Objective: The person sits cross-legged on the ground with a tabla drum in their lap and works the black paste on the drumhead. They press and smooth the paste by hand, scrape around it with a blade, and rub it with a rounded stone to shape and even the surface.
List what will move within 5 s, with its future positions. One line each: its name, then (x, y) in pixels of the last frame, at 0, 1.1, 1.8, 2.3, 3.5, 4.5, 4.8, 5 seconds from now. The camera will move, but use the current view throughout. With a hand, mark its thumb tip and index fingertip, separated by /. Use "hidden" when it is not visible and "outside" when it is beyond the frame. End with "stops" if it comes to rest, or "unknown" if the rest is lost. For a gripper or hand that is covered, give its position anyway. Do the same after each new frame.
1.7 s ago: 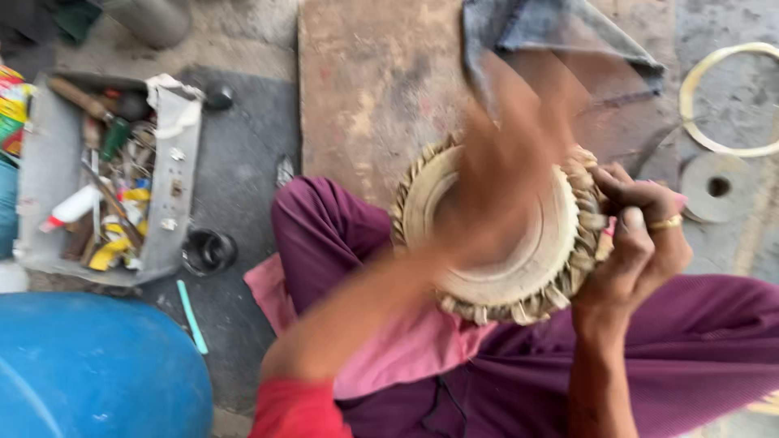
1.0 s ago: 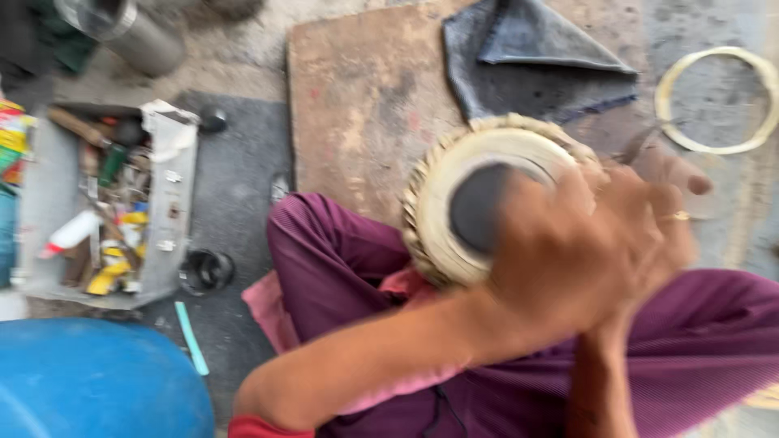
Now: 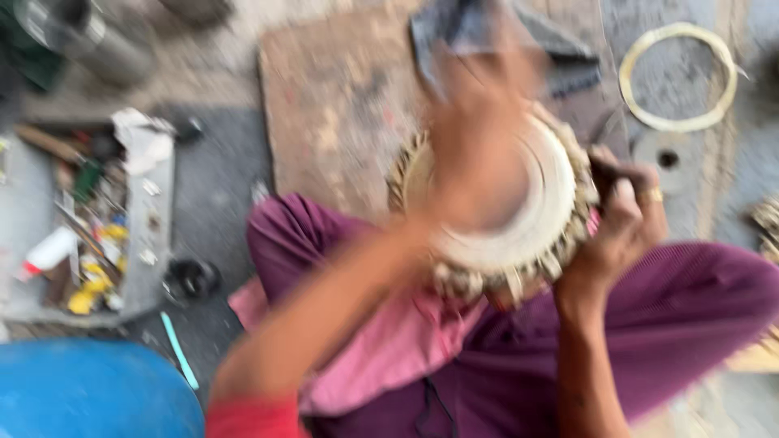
tabla drum: (492, 200) (527, 229) (530, 236) (520, 221) (589, 202) (556, 212) (557, 212) (569, 216)
rounded black polishing stone: hidden (648, 313) (656, 411) (640, 323) hidden hidden hidden hidden
left hand: (527, 84)/(515, 96) (573, 252)/(535, 178) (554, 423)/(582, 401) (475, 273)/(461, 218) (582, 234)/(596, 184) (511, 249)/(488, 204) (524, 251)/(494, 217) (540, 254)/(515, 221)
right hand: (632, 178)/(593, 171) (676, 272)/(707, 263) (758, 414)/(754, 408) (774, 289)/(735, 272) (674, 129)/(719, 91) (661, 129)/(687, 103) (666, 130)/(679, 118) (627, 139)/(650, 118)

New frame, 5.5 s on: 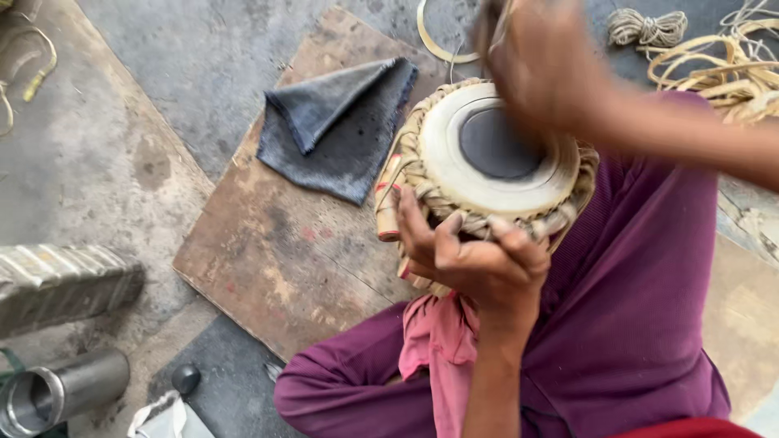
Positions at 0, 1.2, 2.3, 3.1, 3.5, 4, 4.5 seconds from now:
tabla drum: (492, 170) (491, 169) (468, 181) (480, 188) (486, 167) (491, 179) (493, 184)
left hand: (494, 217)/(450, 217) (503, 214)/(457, 215) (507, 224)/(460, 225) (487, 233)/(446, 238) (493, 218)/(446, 227) (503, 225)/(452, 231) (510, 225)/(459, 235)
right hand: (478, 95)/(474, 74) (442, 88)/(455, 63) (470, 107)/(473, 90) (446, 76)/(448, 67) (432, 155)/(431, 154) (407, 69)/(441, 89) (439, 74)/(459, 81)

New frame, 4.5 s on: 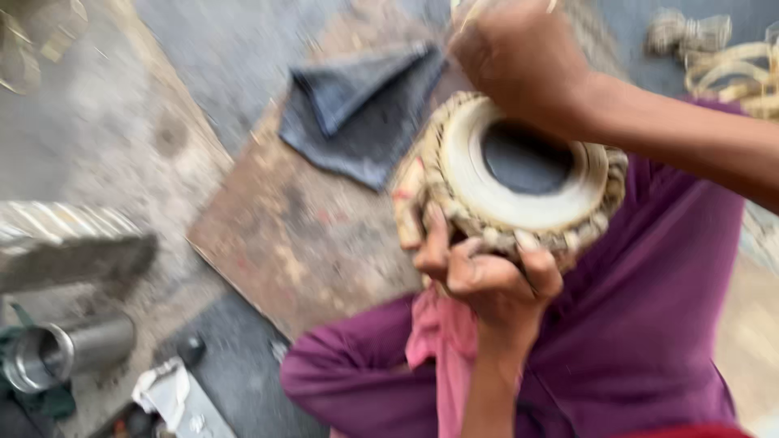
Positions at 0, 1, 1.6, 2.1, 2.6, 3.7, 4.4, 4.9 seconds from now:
tabla drum: (514, 180) (503, 168) (511, 163) (510, 175) (508, 173) (497, 231) (486, 230) (495, 230)
rounded black polishing stone: hidden hidden hidden hidden hidden (510, 113) (447, 313) (441, 258)
left hand: (528, 223)/(475, 229) (522, 212)/(475, 206) (535, 212)/(491, 190) (522, 225)/(486, 178) (517, 224)/(443, 205) (509, 319)/(451, 316) (477, 267)/(430, 264) (451, 203)/(439, 239)
right hand: (467, 63)/(487, 73) (512, 45)/(537, 64) (514, 91)/(537, 110) (517, 45)/(545, 73) (467, 78)/(484, 93) outside/(517, 56) (522, 133)/(515, 88) (552, 90)/(520, 97)

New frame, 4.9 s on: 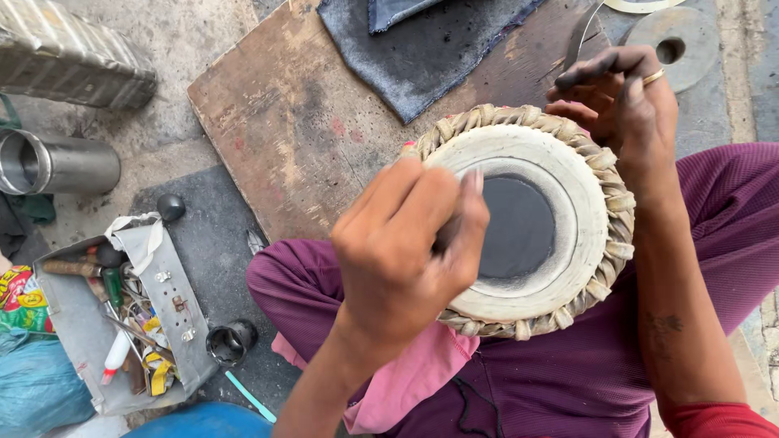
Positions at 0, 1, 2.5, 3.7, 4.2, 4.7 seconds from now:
tabla drum: (514, 221) (429, 203) (448, 200) (472, 183) (448, 191) (536, 203)
left hand: (482, 180)/(452, 215) (509, 114)/(508, 115) (511, 103)/(509, 99) (529, 152)/(534, 145) (539, 153)/(542, 143) (475, 287)/(448, 336)
right hand: (657, 83)/(615, 75) (513, 104)/(481, 98) (544, 99)/(512, 86) (598, 76)/(559, 63) (607, 109)/(557, 98) (741, 115)/(642, 91)

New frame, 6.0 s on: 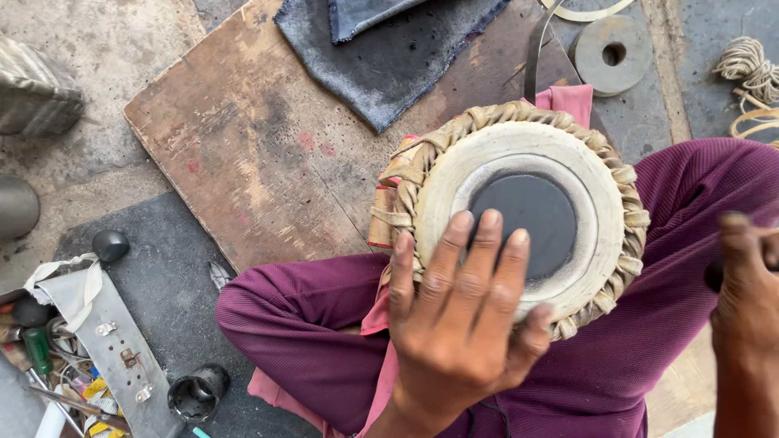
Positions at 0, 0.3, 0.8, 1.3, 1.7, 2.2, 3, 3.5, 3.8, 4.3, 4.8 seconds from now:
tabla drum: (514, 219) (514, 219) (514, 219) (514, 219) (493, 196) (521, 184) (548, 169) (556, 164) (530, 161) (539, 164) (538, 164)
rounded black polishing stone: (721, 275) (708, 273) (699, 308) (674, 293) (640, 271) (581, 179) (604, 121) (604, 131) (592, 140) (572, 156) hidden
left hand: (534, 300)/(517, 237) (620, 310)/(573, 202) (538, 329)/(474, 246) (560, 324)/(567, 291) (458, 271)/(392, 224) (511, 245)/(494, 193) (549, 213)/(539, 150) (552, 190)/(509, 154) (542, 182)/(494, 160) (529, 195)/(488, 182) (524, 200)/(480, 188)
right hand: (751, 230)/(739, 229) (771, 255)/(733, 269) (724, 278)/(706, 294) (687, 274)/(696, 276) (764, 190)/(698, 183) (605, 58)/(570, 35) outside/(625, 15) outside/(621, 14) (581, 9)/outside (589, 41)/outside (585, 34)/(583, 35)

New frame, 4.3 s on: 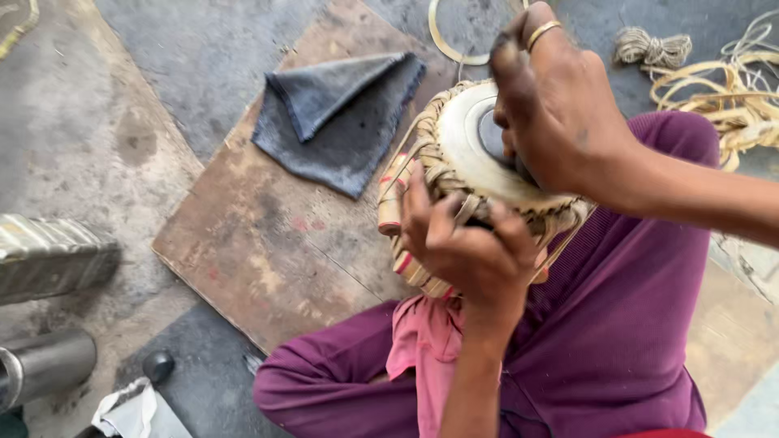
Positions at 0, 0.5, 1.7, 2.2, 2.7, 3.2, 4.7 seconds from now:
tabla drum: (489, 183) (489, 181) (495, 191) (491, 202) (496, 207) (496, 201) (446, 238)
rounded black polishing stone: (525, 167) hidden hidden hidden hidden (501, 164) (562, 249)
left hand: (492, 210)/(452, 210) (490, 215)/(448, 218) (488, 236)/(424, 220) (485, 259)/(443, 264) (488, 262)/(442, 263) (490, 254)/(446, 256) (567, 288)/(522, 268)
right hand: (495, 78)/(495, 44) (495, 72)/(497, 73) (480, 119)/(488, 88) (518, 78)/(526, 59) (493, 71)/(488, 66) (445, 81)/(445, 46) (592, 105)/(570, 153)

